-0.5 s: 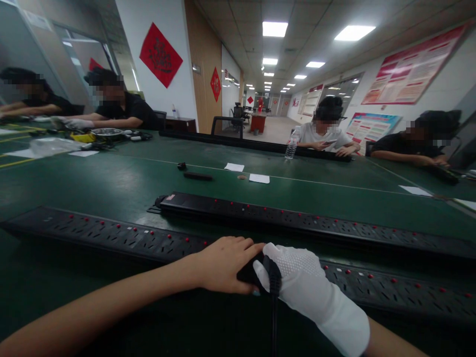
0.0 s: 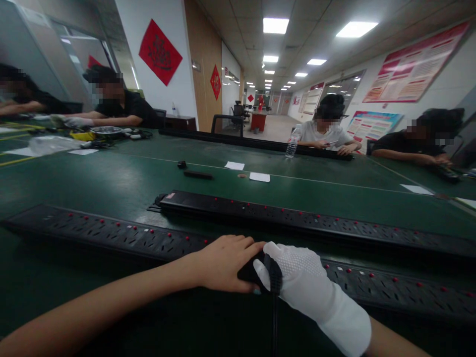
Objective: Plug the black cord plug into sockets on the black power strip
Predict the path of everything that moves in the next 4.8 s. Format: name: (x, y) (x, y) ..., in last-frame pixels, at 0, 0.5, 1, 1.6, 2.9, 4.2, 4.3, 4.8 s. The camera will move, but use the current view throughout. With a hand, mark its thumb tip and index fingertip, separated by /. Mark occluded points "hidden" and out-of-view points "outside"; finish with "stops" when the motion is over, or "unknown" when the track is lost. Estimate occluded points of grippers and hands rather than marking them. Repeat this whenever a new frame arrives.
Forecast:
black cord plug: (274, 272) (274, 272) (273, 272) (274, 271) (273, 273) (272, 272) (270, 272) (300, 277)
long black power strip: (269, 268) (269, 267) (269, 268) (269, 267) (269, 268) (270, 268) (268, 268) (276, 276)
right hand: (262, 260)/(268, 256) (263, 259)/(267, 257) (263, 259)/(268, 257) (263, 260)/(267, 257) (263, 259)/(267, 254) (263, 258)/(270, 256) (263, 257)/(269, 255) (286, 263)/(292, 266)

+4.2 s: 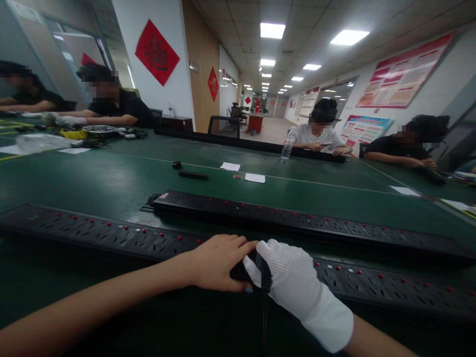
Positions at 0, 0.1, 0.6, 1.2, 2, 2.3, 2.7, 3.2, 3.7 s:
black cord plug: (263, 270) (261, 270) (290, 274) (307, 257) (263, 274) (266, 270) stops
long black power strip: (261, 266) (259, 266) (266, 273) (260, 272) (264, 270) (268, 268) (276, 272) (279, 272) (280, 272)
right hand: (254, 256)/(261, 254) (254, 255)/(260, 253) (276, 261)/(283, 263) (295, 247)/(290, 247) (253, 260)/(259, 258) (254, 264)/(261, 257) (254, 261)/(260, 255) (256, 264)/(265, 257) (256, 259)/(269, 258)

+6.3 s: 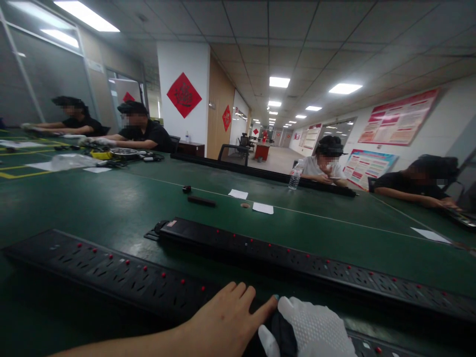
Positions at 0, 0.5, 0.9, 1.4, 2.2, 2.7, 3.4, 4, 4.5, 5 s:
black cord plug: hidden (284, 332) (284, 335) (284, 338) (284, 339) (312, 308) (257, 300) (255, 334) (253, 329) (254, 333)
long black power strip: (295, 330) (295, 331) (295, 331) (296, 340) (298, 342) (300, 342) (286, 335) (289, 347) (286, 338) (287, 338)
left hand: (260, 345)/(277, 295) (260, 347)/(277, 296) outside/(276, 296) outside/(276, 297) outside/(277, 297) outside/(262, 295) outside/(256, 303) outside/(247, 303) outside/(261, 301) outside/(254, 307)

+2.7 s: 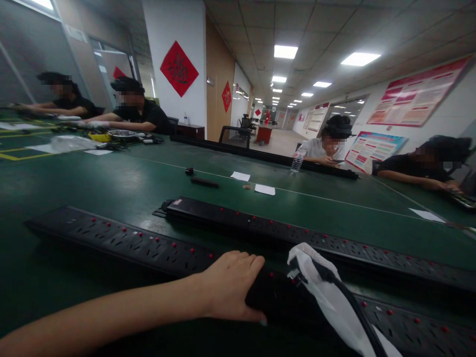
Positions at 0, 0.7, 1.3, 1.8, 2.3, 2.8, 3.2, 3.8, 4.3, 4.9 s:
black cord plug: (310, 272) (260, 266) (259, 291) (257, 288) (257, 291) (257, 289) (257, 286) (257, 290) (255, 285) (305, 305)
long black power strip: (297, 297) (286, 292) (288, 301) (286, 295) (286, 295) (287, 297) (288, 297) (288, 299) (287, 294) (327, 313)
left hand: (264, 321)/(265, 262) (238, 324)/(260, 268) (242, 317)/(251, 268) (244, 313)/(264, 267) (243, 312)/(258, 271) (245, 314)/(259, 269) (245, 315)/(257, 269) (245, 313)/(260, 268) (245, 314)/(255, 271) (304, 336)/(301, 281)
right hand: (304, 270)/(292, 263) (249, 259)/(257, 259) (244, 279)/(253, 272) (248, 281)/(251, 271) (248, 280)/(251, 271) (246, 279)/(255, 270) (247, 276)/(258, 271) (247, 276)/(250, 271) (247, 277)/(250, 271) (295, 290)/(295, 287)

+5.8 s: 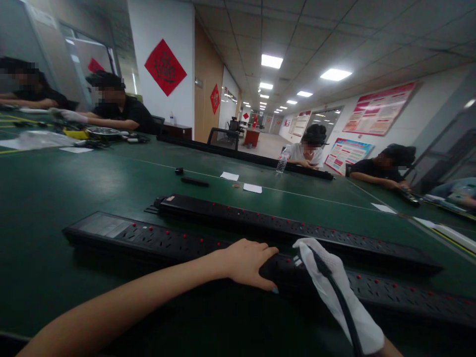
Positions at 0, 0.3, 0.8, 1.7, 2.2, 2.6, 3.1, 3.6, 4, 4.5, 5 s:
black cord plug: (312, 259) (281, 256) (282, 275) (281, 270) stops
left hand: (279, 294)/(280, 251) (278, 294)/(276, 260) (276, 291)/(274, 256) (274, 288)/(275, 255) (275, 289)/(275, 255) (276, 289)/(281, 252) (273, 288)/(283, 245) (274, 288)/(281, 245) (272, 288)/(282, 245) (274, 290)/(273, 257) (274, 290)/(274, 259)
right hand: (304, 250)/(297, 246) (270, 248)/(276, 250) (271, 265)/(272, 260) (273, 266)/(275, 261) (272, 265)/(276, 261) (275, 267)/(278, 260) stops

